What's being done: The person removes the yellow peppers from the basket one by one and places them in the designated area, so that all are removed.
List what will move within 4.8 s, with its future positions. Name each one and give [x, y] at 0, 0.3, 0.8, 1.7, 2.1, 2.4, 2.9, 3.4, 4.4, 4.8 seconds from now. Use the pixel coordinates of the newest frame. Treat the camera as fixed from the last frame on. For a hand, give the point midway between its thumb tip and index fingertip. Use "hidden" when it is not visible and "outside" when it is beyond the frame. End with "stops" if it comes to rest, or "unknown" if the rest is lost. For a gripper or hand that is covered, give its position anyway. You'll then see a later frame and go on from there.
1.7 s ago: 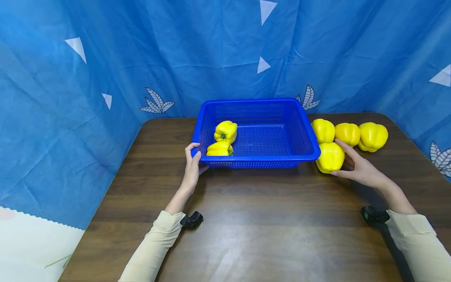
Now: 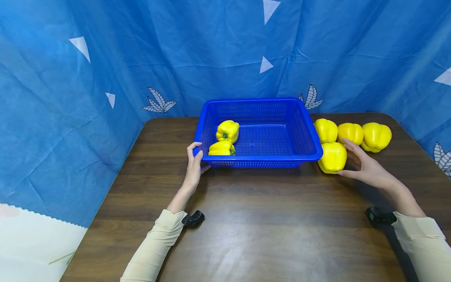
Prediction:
right hand: [343, 155] [346, 151] [351, 146] [340, 136] [329, 134] [313, 131] [298, 129] [285, 130] [256, 136] [245, 140]

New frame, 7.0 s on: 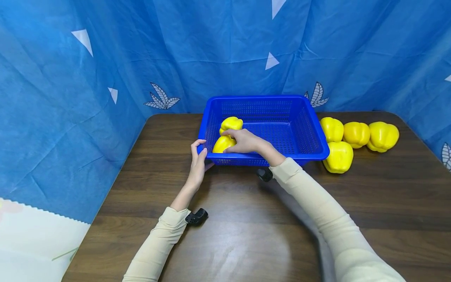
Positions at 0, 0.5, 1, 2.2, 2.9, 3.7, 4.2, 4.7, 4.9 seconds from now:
yellow bell pepper: [225, 145] [224, 144] [226, 142] [229, 142] [231, 142] [242, 139] [250, 137] [258, 134] [262, 133]
right hand: [223, 143] [222, 142] [224, 142] [223, 142] [226, 141] [238, 137] [245, 135] [255, 133] [258, 131]

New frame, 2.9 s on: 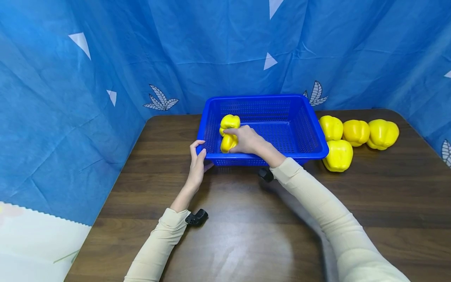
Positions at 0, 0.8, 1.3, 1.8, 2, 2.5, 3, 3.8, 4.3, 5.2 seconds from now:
yellow bell pepper: [230, 143] [241, 140] [249, 137] [257, 134] [261, 133] [267, 131] [274, 128] [292, 122] [304, 123] [326, 128]
right hand: [225, 141] [237, 137] [244, 135] [254, 133] [257, 131] [264, 129] [273, 126] [293, 120] [306, 119] [329, 126]

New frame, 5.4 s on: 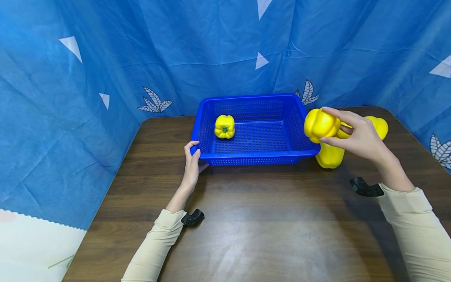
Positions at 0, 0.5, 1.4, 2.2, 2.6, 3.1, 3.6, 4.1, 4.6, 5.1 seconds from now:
yellow bell pepper: [321, 125] [340, 128] [366, 135] [366, 149] [365, 153] [363, 157] stops
right hand: [326, 124] [347, 126] [371, 133] [371, 147] [368, 152] stops

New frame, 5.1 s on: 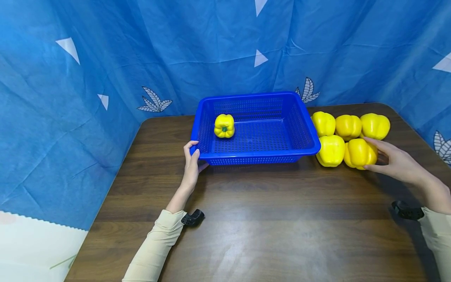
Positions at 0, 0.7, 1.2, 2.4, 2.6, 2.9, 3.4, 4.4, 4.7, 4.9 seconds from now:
right hand: [366, 152] [367, 153] [371, 152] [363, 134] [359, 130] [351, 126] [332, 117] [300, 104] [293, 103] [288, 102]

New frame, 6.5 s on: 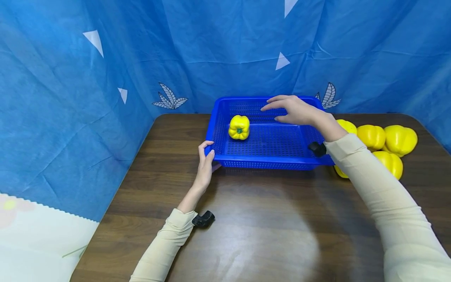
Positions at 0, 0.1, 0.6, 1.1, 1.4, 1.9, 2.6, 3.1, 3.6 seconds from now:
right hand: [270, 114] [269, 113] [259, 113] [250, 116] [247, 118] [243, 122] [240, 126] [238, 128] [238, 129]

